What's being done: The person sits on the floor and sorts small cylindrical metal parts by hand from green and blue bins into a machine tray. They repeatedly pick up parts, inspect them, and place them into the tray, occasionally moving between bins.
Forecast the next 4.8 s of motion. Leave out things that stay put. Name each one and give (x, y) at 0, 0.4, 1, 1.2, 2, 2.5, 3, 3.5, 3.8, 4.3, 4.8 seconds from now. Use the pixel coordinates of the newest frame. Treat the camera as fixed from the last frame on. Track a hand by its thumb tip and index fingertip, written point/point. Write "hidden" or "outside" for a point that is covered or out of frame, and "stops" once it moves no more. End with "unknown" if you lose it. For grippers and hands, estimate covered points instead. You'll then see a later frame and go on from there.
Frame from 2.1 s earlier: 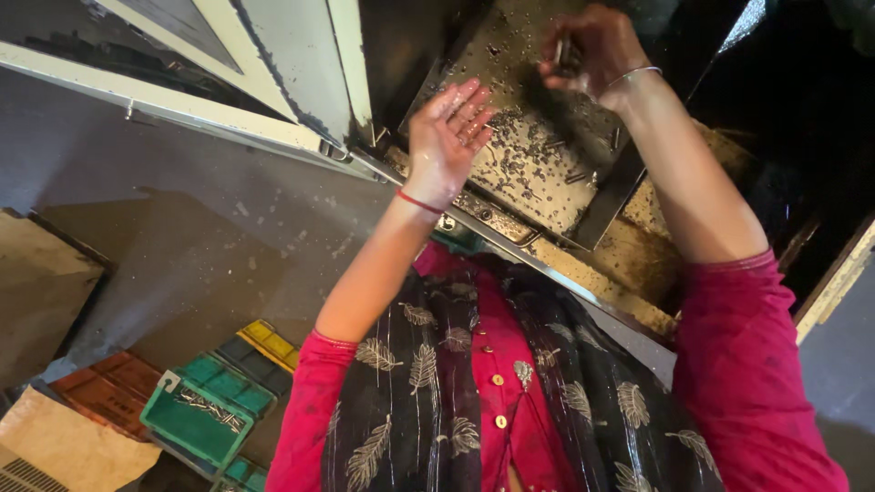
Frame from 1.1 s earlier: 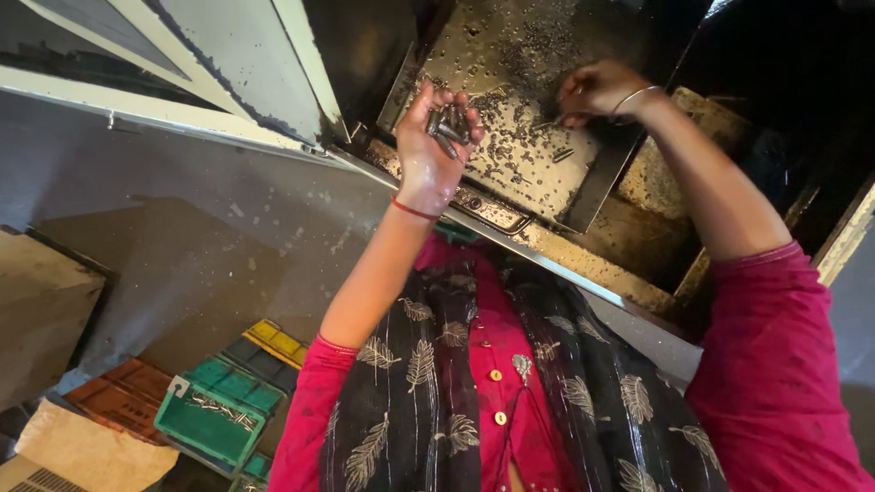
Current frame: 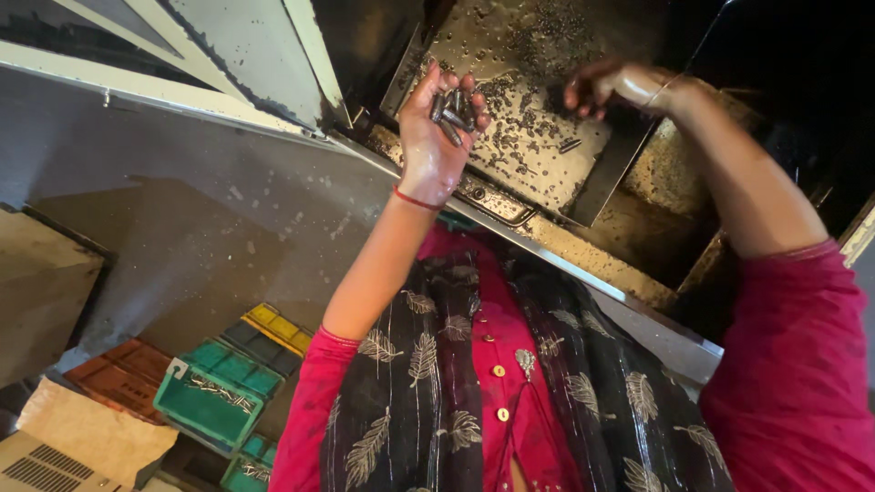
bunch of cylindrical metal pins: (454, 113) (453, 117) (456, 115) (456, 118) (422, 101) (418, 102) (427, 102) (401, 87) (394, 84) (392, 84) (379, 80)
blue hand scraper: hidden hidden hidden hidden hidden hidden hidden hidden hidden (805, 256) outside
left hand: (429, 68)/(446, 86) (427, 72)/(444, 91) (433, 71)/(447, 90) (432, 72)/(447, 90) (378, 68)/(403, 83) (377, 66)/(401, 83) (396, 63)/(423, 53) (379, 45)/(398, 51) (370, 47)/(387, 51) (375, 45)/(388, 51) (361, 39)/(376, 47)
right hand: (589, 98)/(567, 103) (582, 157)/(577, 138) outside outside (476, 94)/(480, 93) (496, 78)/(488, 88) (420, 84)/(412, 76) (662, 154)/(619, 102) (874, 201)/outside (814, 206)/(850, 194) (823, 271)/(847, 257)

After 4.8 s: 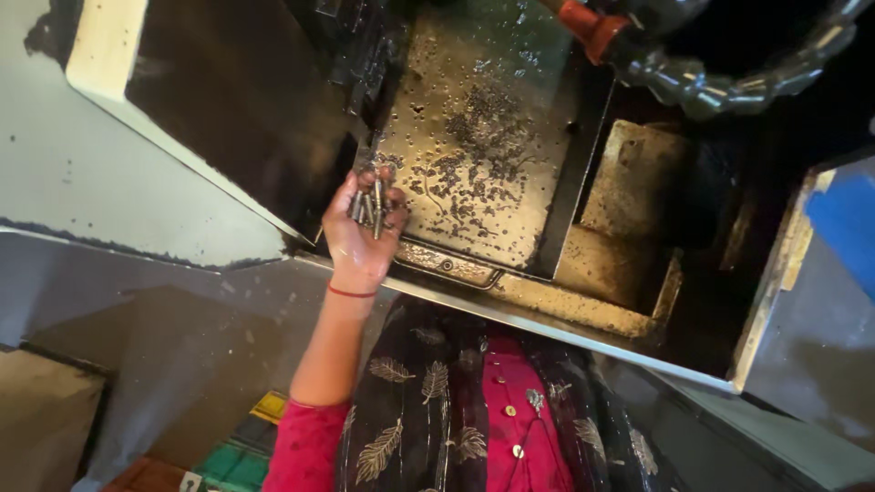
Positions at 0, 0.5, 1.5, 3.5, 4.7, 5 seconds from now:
blue hand scraper: (845, 225) hidden hidden hidden (583, 234) (557, 251)
left hand: (350, 176)/(364, 181) (342, 170)/(362, 175) (341, 166)/(358, 169) (333, 182)/(351, 187) (335, 177)/(354, 183) (338, 176)/(355, 183)
right hand: (790, 283)/(806, 266) (584, 14)/outside (426, 164)/(425, 157) (551, 108)/(543, 103) (592, 194)/(579, 201) (611, 223)/(589, 216)

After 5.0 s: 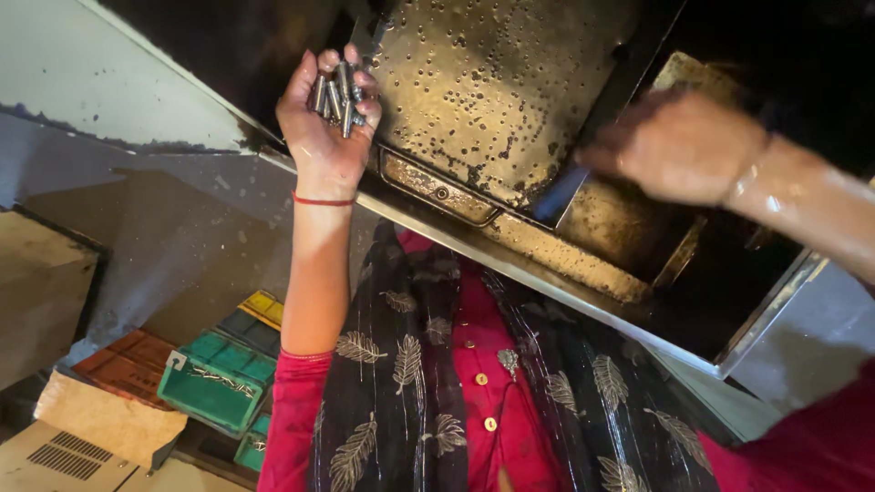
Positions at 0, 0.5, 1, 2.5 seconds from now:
blue hand scraper: (561, 191) (536, 164) (470, 155) (545, 277)
right hand: (632, 166)/(607, 154) (539, 138)/(531, 142) (508, 161)/(496, 147) (605, 304)/(564, 264)

